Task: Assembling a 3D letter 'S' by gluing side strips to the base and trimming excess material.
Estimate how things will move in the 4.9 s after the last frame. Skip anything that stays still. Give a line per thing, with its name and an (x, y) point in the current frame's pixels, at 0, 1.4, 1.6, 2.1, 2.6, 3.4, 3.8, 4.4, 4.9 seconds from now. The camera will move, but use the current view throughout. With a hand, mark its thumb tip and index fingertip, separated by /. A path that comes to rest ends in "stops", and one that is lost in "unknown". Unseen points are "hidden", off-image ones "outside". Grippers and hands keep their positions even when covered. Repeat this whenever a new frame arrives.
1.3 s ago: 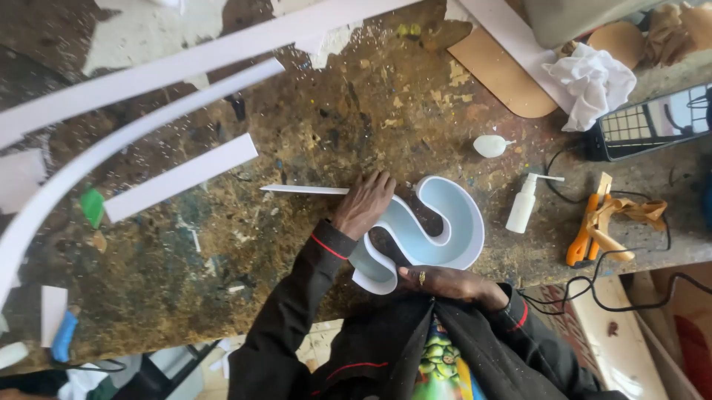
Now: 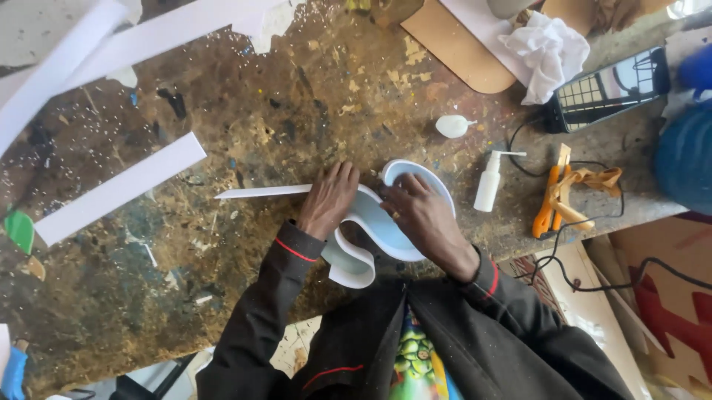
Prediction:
white 3D letter S with side strip: (384, 228) (364, 208) (361, 208) (360, 208) (356, 201) (355, 204) (356, 203) (357, 203) (372, 219)
left hand: (349, 183)/(352, 178) (347, 178)/(340, 178) (313, 191)/(309, 184) (315, 192)/(310, 190) (311, 183)/(313, 188) (306, 189)/(309, 192) (307, 187)/(310, 188) (308, 188)/(311, 194) (308, 190)/(307, 195)
right hand: (380, 205)/(382, 197) (352, 189)/(361, 181) (351, 185)/(361, 177) (354, 189)/(358, 176) (351, 186)/(356, 174) (352, 188)/(354, 172) (352, 188)/(354, 174) (351, 185)/(351, 170) (367, 178)/(368, 164)

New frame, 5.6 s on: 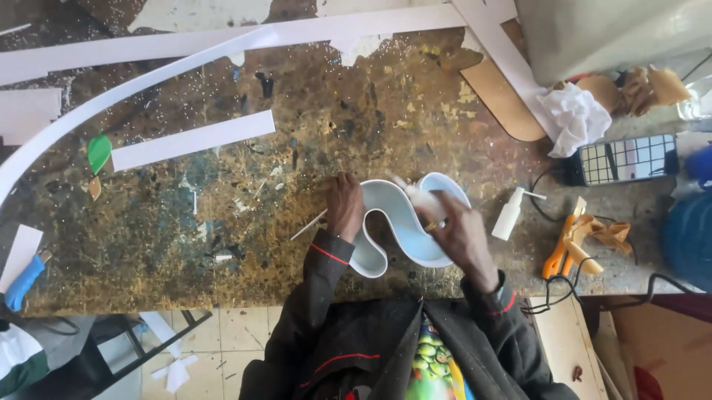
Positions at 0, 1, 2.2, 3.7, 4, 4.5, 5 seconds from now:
small glue squeeze bottle: (423, 201) (385, 201) (462, 155) stops
white spray bottle with long nozzle: (508, 217) (508, 217) (508, 217) (396, 217) (417, 231) (510, 200) (488, 213)
right hand: (418, 213)/(427, 193) (382, 209)/(398, 201) (461, 168)/(478, 142) (382, 214)/(396, 225) (408, 226)/(423, 241) (489, 204)/(513, 200) (470, 263)/(468, 255)

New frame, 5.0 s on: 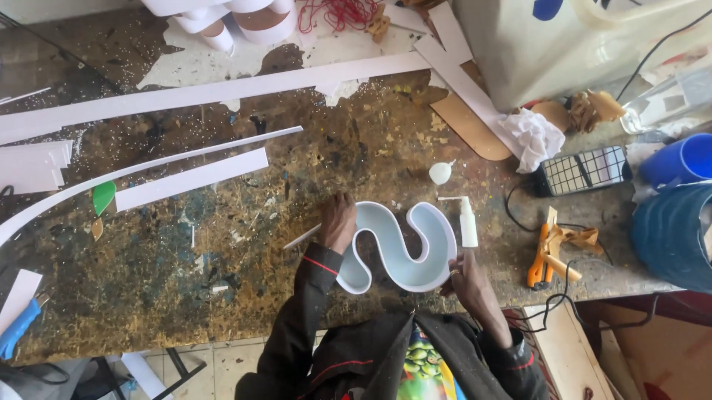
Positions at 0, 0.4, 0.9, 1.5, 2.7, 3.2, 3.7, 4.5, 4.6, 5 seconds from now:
white 3D letter S with side strip: (393, 248) (386, 253) (381, 258) (382, 250) (381, 223) (377, 227) (381, 227) (373, 226) stops
left hand: (347, 215)/(344, 204) (360, 197)/(374, 185) (374, 200)/(388, 195) (375, 196)/(377, 199) (376, 196)/(373, 198) (376, 192)/(372, 197) (377, 195)/(372, 199) (363, 195)/(367, 198) (349, 199)/(351, 196) (327, 202)/(325, 197)
right hand: (452, 270)/(450, 263) (430, 298)/(425, 304) (406, 317)/(400, 320) (394, 209)/(391, 214) (392, 208)/(392, 210) (385, 215)/(392, 220) (382, 207)/(387, 208) (380, 204)/(384, 205) stops

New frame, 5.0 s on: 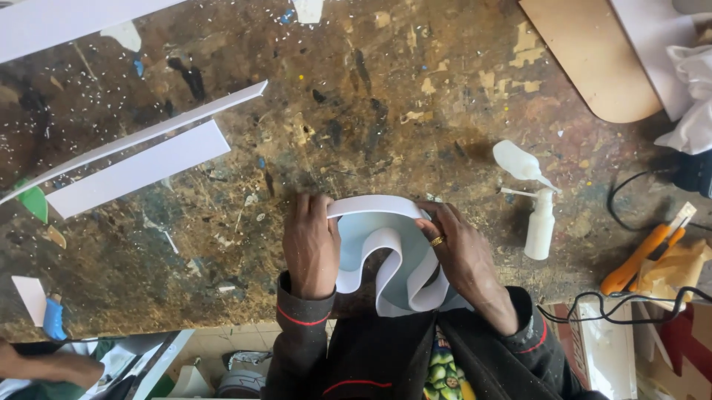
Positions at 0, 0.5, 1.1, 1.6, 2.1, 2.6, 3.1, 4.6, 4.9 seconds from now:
small glue squeeze bottle: (518, 162) (518, 162) (518, 162) (518, 162) (518, 162) (518, 162) (518, 162) (399, 231) (398, 232)
left hand: (330, 211)/(328, 208) (339, 226)/(340, 218) (353, 218)/(348, 213) (355, 210)/(351, 203) (352, 209)/(357, 201) (347, 212)/(354, 202) (344, 209)/(346, 213) (343, 209)/(339, 207) (343, 208)/(338, 205)
right hand: (415, 220)/(419, 206) (414, 218)/(420, 207) (416, 215)/(412, 199) (413, 216)/(410, 199) (409, 216)/(407, 195) (412, 217)/(409, 198) (411, 217)/(412, 200) (385, 246)/(406, 238) (386, 249)/(406, 238)

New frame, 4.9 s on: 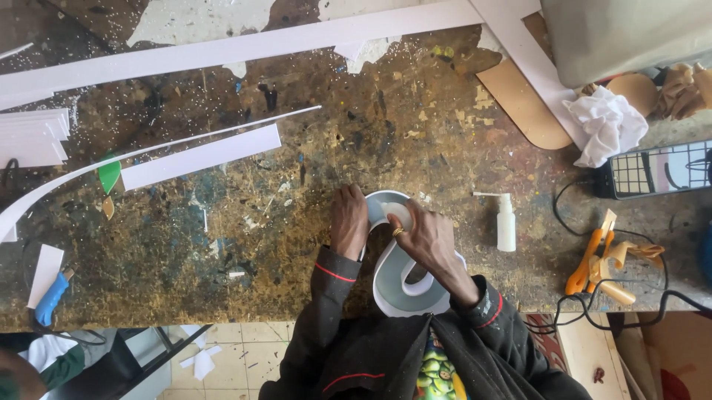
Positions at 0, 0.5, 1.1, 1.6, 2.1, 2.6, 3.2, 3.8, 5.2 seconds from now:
small glue squeeze bottle: (398, 214) (413, 220) (453, 200) (451, 171) stops
white spray bottle with long nozzle: (506, 226) (506, 226) (506, 226) (506, 226) (446, 233) (424, 217) (412, 214) (419, 212) (420, 201)
right hand: (389, 217)/(405, 217) (407, 222)/(421, 224) (445, 210)/(458, 198) (471, 199)/(499, 180) (439, 220)/(437, 219) (416, 207)/(411, 204) (398, 216)/(406, 209) (399, 216)/(407, 188) (400, 211)/(411, 197)

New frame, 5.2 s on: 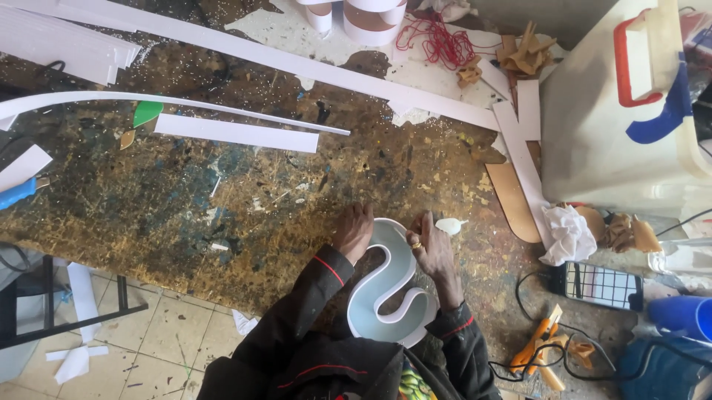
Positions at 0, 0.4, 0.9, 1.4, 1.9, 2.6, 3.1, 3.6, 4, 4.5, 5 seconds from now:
white 3D letter S with side strip: (386, 280) (387, 280) (384, 280) (386, 287) (375, 283) (371, 277) (371, 260) (375, 263) (375, 264) (379, 252) (385, 238)
white spray bottle with long nozzle: (414, 241) (413, 244) (471, 284) (454, 271) stops
left hand: (365, 216)/(364, 219) (365, 213)/(363, 218) (363, 214)/(363, 217) (359, 219)/(365, 213) (392, 214)/(400, 214) (399, 219)/(399, 219) (393, 219)/(393, 210) (378, 207)/(387, 198) (364, 215)/(378, 205) (367, 216)/(370, 210) (375, 216)/(375, 210)
right hand: (406, 234)/(415, 229) (407, 238)/(416, 233) (472, 278)/(487, 270) (431, 332)/(425, 337) (403, 337)/(404, 345) (410, 225)/(406, 222) (406, 211)/(402, 208) (411, 218)/(407, 213) (411, 217)/(408, 217) (413, 210)/(409, 211) (409, 219)/(408, 218)

